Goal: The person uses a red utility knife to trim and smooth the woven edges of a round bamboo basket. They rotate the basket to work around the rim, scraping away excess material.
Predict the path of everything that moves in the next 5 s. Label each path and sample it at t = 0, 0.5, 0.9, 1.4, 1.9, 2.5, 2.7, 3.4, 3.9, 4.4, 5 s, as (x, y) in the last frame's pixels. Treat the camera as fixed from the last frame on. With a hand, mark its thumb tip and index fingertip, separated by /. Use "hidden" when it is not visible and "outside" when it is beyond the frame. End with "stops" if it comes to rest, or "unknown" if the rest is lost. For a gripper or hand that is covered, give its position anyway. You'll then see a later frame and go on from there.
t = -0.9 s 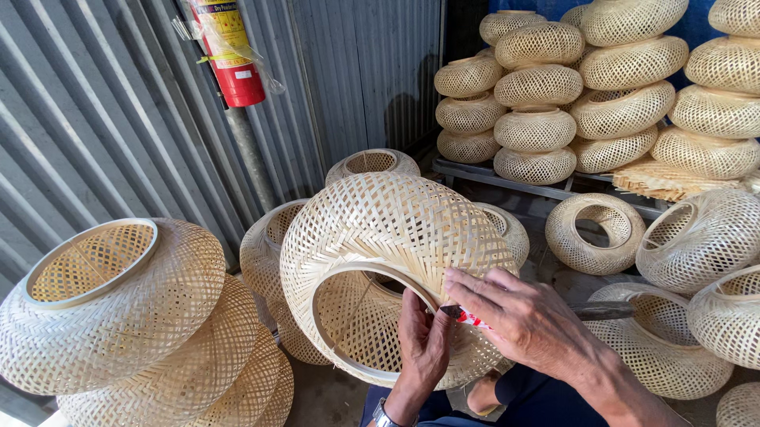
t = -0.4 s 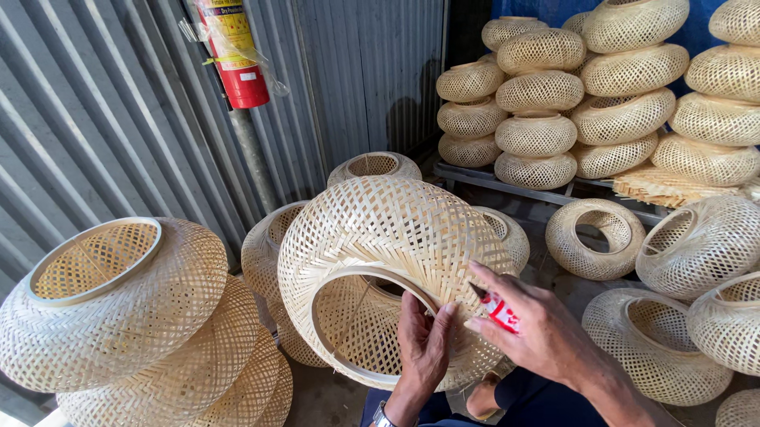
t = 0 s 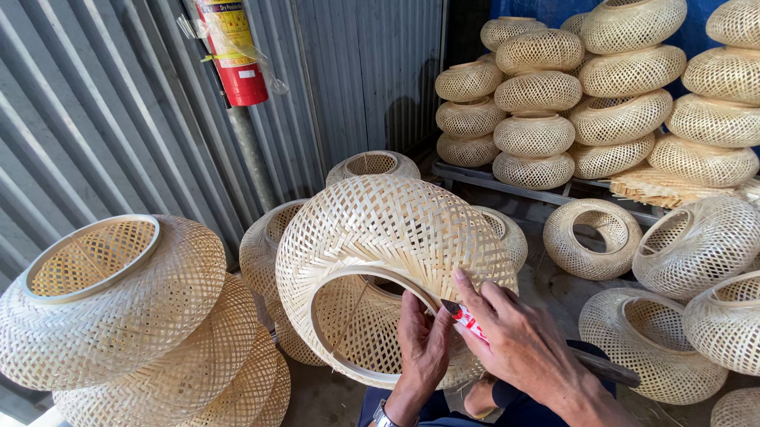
round woven bamboo basket: (395, 278) (395, 278) (392, 279) (390, 280) (387, 280) (391, 281) (389, 280) (410, 281) (374, 269) (388, 290) (398, 291)
red and white knife with wooden handle: (487, 331) (488, 339) (508, 327) (494, 317) (500, 310) (557, 243) (562, 236) (552, 293) (559, 389) (528, 335) (513, 309)
left hand: (447, 308)/(435, 283) (445, 306)/(432, 281) (443, 304)/(429, 280) (448, 304)/(431, 276) (443, 301)/(426, 274) (442, 303)/(426, 279) (435, 301)/(412, 274) (365, 268)/(366, 250) (413, 279)/(409, 264) (430, 301)/(428, 289) (438, 298)/(438, 285)
right hand: (463, 333)/(459, 270) (463, 342)/(451, 283) (484, 332)/(486, 281) (469, 321)/(451, 261) (469, 317)/(444, 275) (522, 225)/(525, 189) (539, 234)/(553, 211) (516, 297)/(521, 263) (540, 344)/(529, 337) (500, 326)/(511, 290) (486, 322)/(462, 264)

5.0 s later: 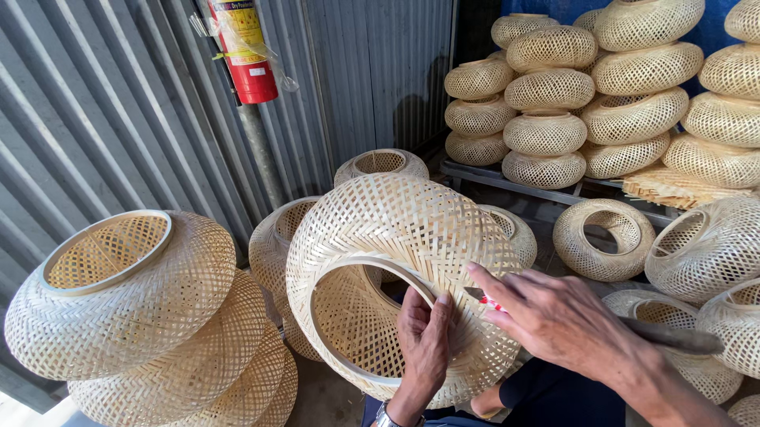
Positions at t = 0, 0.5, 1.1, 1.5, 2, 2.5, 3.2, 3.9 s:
red and white knife with wooden handle: (520, 307) (523, 299) (524, 303) (523, 303) (522, 301) (524, 298) (524, 306) (566, 310)
right hand: (492, 320)/(469, 261) (482, 318)/(453, 257) (481, 322)/(450, 264) (491, 312)/(453, 268) (484, 309)/(454, 251) (484, 412)/(453, 267) (490, 344)/(466, 281) (533, 307)/(534, 263)

